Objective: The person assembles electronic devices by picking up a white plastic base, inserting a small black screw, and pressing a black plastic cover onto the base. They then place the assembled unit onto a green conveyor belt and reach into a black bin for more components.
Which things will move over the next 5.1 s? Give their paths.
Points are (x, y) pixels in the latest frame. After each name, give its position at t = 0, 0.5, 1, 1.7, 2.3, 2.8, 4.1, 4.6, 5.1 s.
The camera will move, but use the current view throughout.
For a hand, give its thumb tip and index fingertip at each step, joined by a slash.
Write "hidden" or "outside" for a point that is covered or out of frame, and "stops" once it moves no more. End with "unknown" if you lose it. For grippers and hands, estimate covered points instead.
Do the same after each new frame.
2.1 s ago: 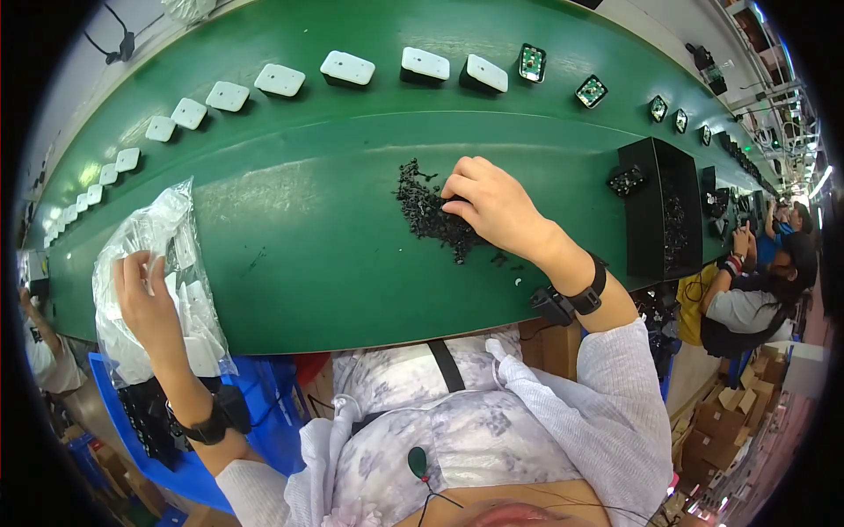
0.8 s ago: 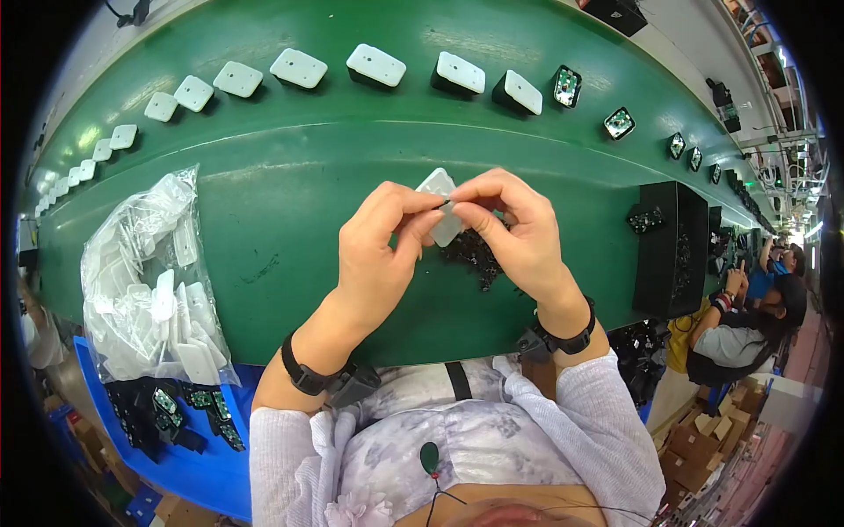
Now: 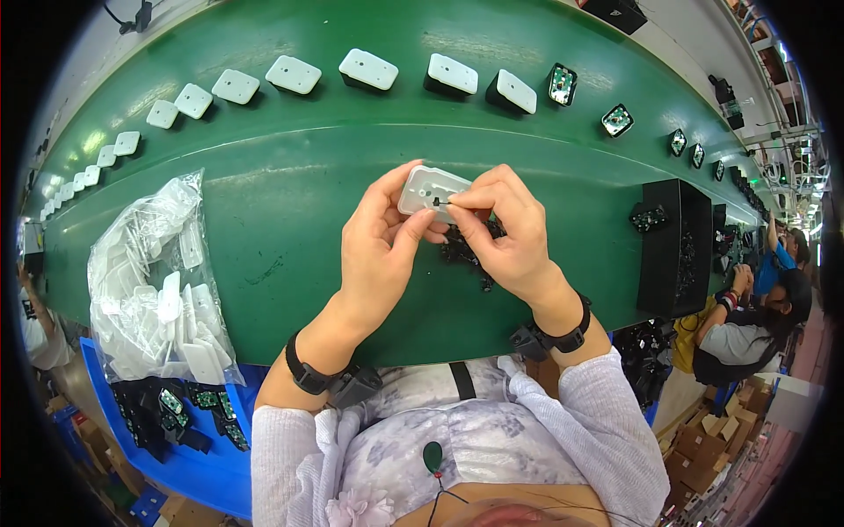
white plastic base: (435, 194) (446, 195) (460, 185) (489, 200) (363, 197) (348, 204) hidden (379, 201) (545, 123)
black cover with circuit board: (562, 84) (562, 84) (562, 84) (562, 84) (551, 87) (557, 134) (374, 210) (371, 175) (543, 100)
small black screw: (440, 202) (441, 203) hidden hidden (360, 190) (347, 199) hidden hidden hidden
left hand: (425, 205)/(422, 177) (433, 210)/(439, 209) (444, 207)/(436, 199) (475, 216)/(461, 212) (342, 159)/(348, 161) (362, 223)/(337, 176) (340, 239)/(351, 198) (361, 233)/(369, 214) (192, 246)/(177, 249)
right hand: (455, 209)/(462, 201) (454, 215)/(461, 210) (460, 200)/(462, 199) (484, 208)/(499, 195) (542, 57)/(571, 50) (561, 142)/(574, 117) (388, 219)/(363, 190) (368, 211)/(363, 161) (543, 121)/(549, 86)

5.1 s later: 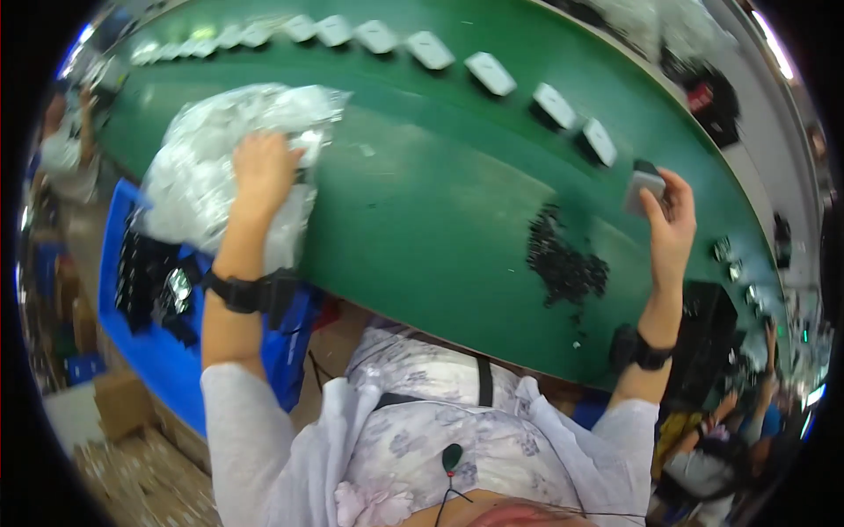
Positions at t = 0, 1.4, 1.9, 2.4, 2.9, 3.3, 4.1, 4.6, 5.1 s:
white plastic base: (644, 192) (619, 151) stops
white plastic base: hidden (514, 178) (537, 207) (543, 199) (544, 213) (511, 208) (460, 195) (459, 219) (526, 211)
black cover with circuit board: (646, 175) (606, 156) stops
black cover with circuit board: (680, 206) (680, 206) (680, 206) (680, 206) (680, 206) (680, 206) (651, 243) (468, 201) (468, 205)
small black screw: hidden hidden (537, 204) (535, 207) (518, 201) (506, 197) (464, 193) hidden hidden
left hand: (296, 154)/(279, 149) (503, 175)/(517, 155) (526, 207)/(534, 198) (529, 216)/(532, 207) (528, 216)/(526, 212) (496, 174)/(505, 175) (453, 213)/(463, 152) (424, 209)/(457, 177) (440, 226)/(462, 184)
right hand: (643, 190)/(655, 166) (580, 220)/(584, 221) (545, 216)/(550, 207) (547, 218)/(556, 219) (544, 223)/(563, 222) (563, 203)/(571, 198) (653, 251)/(664, 234) (486, 220)/(483, 190) (483, 216)/(476, 187)

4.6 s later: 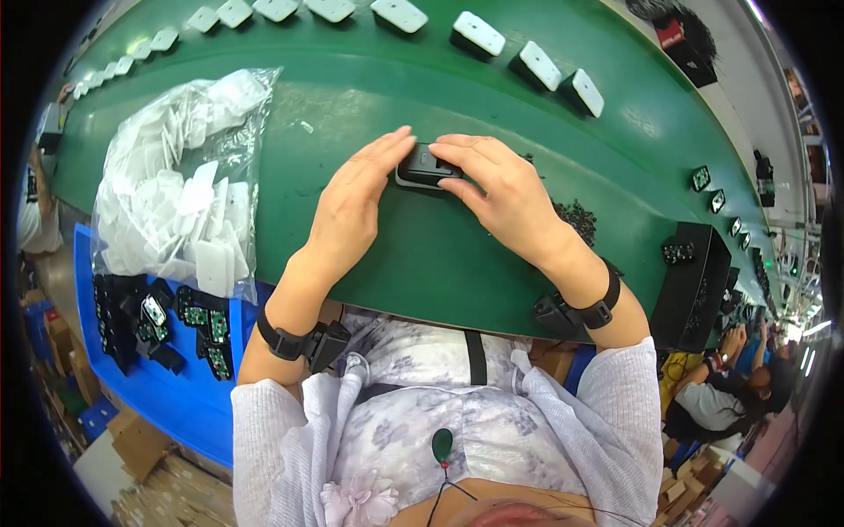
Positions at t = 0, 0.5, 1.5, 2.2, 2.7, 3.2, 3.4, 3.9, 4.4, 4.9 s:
white plastic base: (419, 184) (497, 166) (637, 145) (619, 115) (615, 105) stops
white plastic base: hidden hidden hidden hidden (280, 126) (492, 159) (482, 160) (449, 180) (479, 210) (484, 213)
black cover with circuit board: (426, 165) (428, 168) (636, 122) (606, 116) (600, 110) stops
small black screw: hidden hidden hidden hidden hidden hidden hidden (575, 179) (528, 160) (498, 176)
left hand: (379, 179)/(410, 138) (401, 195)/(417, 145) (212, 160)/(195, 165) (191, 177)/(181, 180) (262, 131)/(261, 118) (474, 146)/(469, 136) (467, 149)/(462, 134) (444, 184)/(464, 144) (484, 182)/(489, 167) (486, 176)/(489, 174)
right hand: (451, 182)/(442, 149) (447, 177)/(435, 146) (631, 143)/(636, 106) (614, 108)/(607, 97) (579, 192)/(587, 185) (576, 197)/(582, 195) (575, 194)/(580, 193) (581, 183)/(576, 174) (534, 182)/(537, 159) (516, 180)/(516, 171)

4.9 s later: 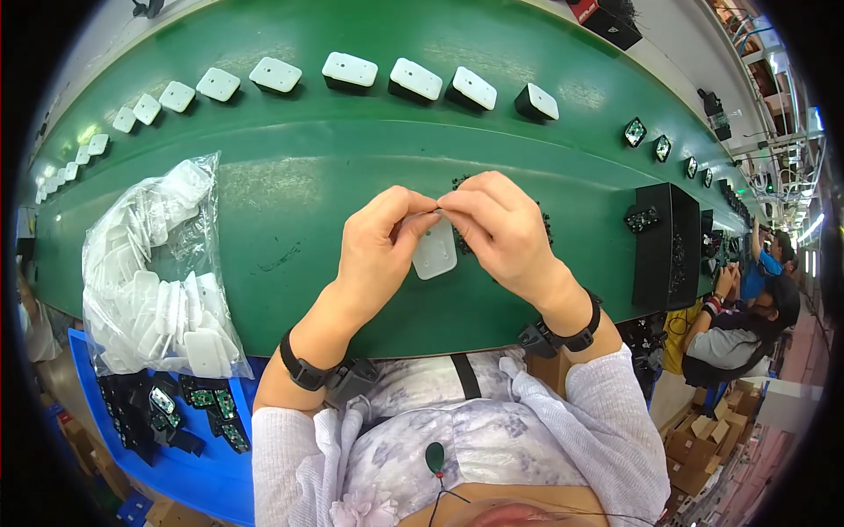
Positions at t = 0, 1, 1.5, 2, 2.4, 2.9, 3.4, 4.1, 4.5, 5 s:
white plastic base: (434, 246) (436, 193) (380, 219) (334, 209) (331, 204) (371, 227) (370, 221) (369, 208) (379, 202) (583, 112)
black cover with circuit board: (642, 219) (642, 219) (642, 219) (619, 220) (601, 220) (459, 214) (368, 233) (364, 178) (358, 175) (576, 90)
small black screw: (438, 208) (398, 209) (380, 209) (358, 202) (344, 198) (376, 227) hidden hidden hidden hidden
left hand: (427, 211)/(430, 208) (423, 207)/(420, 203) (365, 184)/(377, 179) (345, 192)/(336, 172) (341, 224)/(333, 178) (349, 247)/(356, 206) (333, 254)/(356, 218) (352, 235)/(357, 217) (357, 239)/(363, 224) (143, 270)/(131, 271)
right hand: (455, 208)/(453, 200) (444, 203)/(458, 188) (525, 206)/(532, 178) (589, 215)/(603, 200) (600, 236)/(594, 203) (478, 234)/(473, 196) (391, 248)/(371, 218) (367, 208)/(352, 169) (369, 209)/(357, 148) (584, 109)/(589, 92)

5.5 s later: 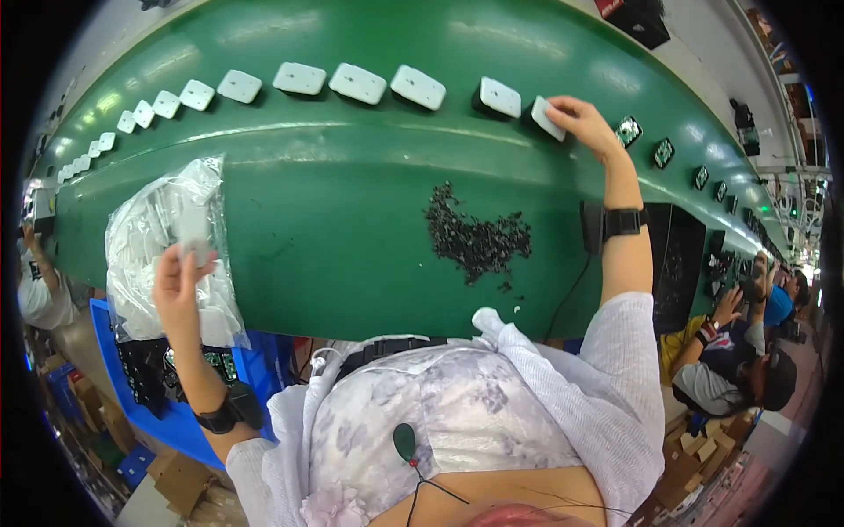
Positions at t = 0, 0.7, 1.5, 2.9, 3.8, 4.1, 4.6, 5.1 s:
white plastic base: (549, 117) (506, 103) stops
white plastic base: (194, 235) (356, 191) (407, 190) (443, 205) (449, 206) (447, 215) (409, 205) (356, 201)
black cover with circuit board: (537, 124) (494, 113) stops
black cover with circuit board: (628, 130) (628, 130) (628, 130) (628, 130) (628, 130) (628, 130) (628, 130) (600, 144)
small black screw: hidden hidden hidden (444, 210) (440, 216) (434, 220) (396, 195) (353, 196)
left hand: (189, 255)/(189, 241) (336, 192)/(335, 169) (385, 180)/(391, 169) (431, 213)/(441, 198) (434, 222)/(435, 213) (430, 224)/(433, 217) (376, 186)/(389, 176) (353, 196)/(349, 165)
right hand: (548, 110)/(544, 106) (400, 210)/(408, 188) (444, 187)/(448, 183) (454, 223)/(453, 219) (449, 221)/(456, 221) (460, 205)/(477, 202) (480, 173)/(495, 155) (591, 142)/(614, 124)

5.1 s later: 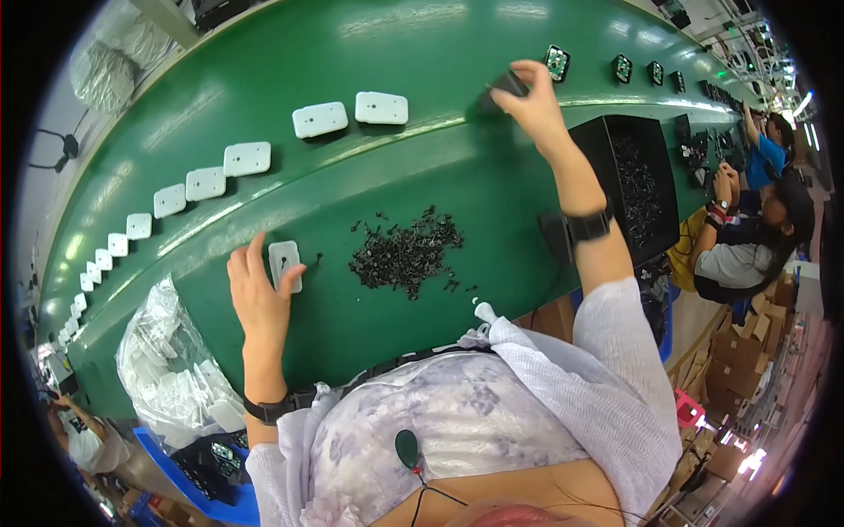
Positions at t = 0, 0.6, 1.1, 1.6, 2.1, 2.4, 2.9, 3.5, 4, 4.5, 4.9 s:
white plastic base: (285, 266) (288, 271) (282, 265) (275, 259) (278, 277) (444, 114) (469, 78) (434, 92) stops
white plastic base: hidden hidden hidden hidden hidden hidden hidden (165, 383) (269, 301) (295, 287) (306, 296)
black cover with circuit board: (508, 90) (325, 230) (292, 270) (273, 246) (269, 239) (437, 84) (460, 84) (418, 111) stops
small black screw: (318, 258) (318, 258) (318, 258) (318, 258) (318, 258) (318, 258) (318, 258) (318, 258) (312, 268) (306, 279) (300, 288)
left hand: (284, 260)/(268, 236) (289, 287)/(264, 257) (278, 299)/(277, 266) (286, 270)/(262, 249) (298, 290)/(298, 271) (181, 343)/(171, 350) (159, 362)/(157, 361) (159, 389)/(145, 379) (263, 305)/(250, 299) (292, 288)/(284, 274) (306, 293)/(298, 286)
right hand: (496, 92)/(514, 61) (343, 241)/(321, 213) (311, 271)/(283, 261) (270, 240)/(258, 215) (286, 259)/(274, 215) (456, 97)/(448, 66) (472, 72)/(462, 57) (400, 98)/(389, 80) (347, 248)/(332, 250) (293, 279)/(289, 270) (307, 279)/(303, 270)

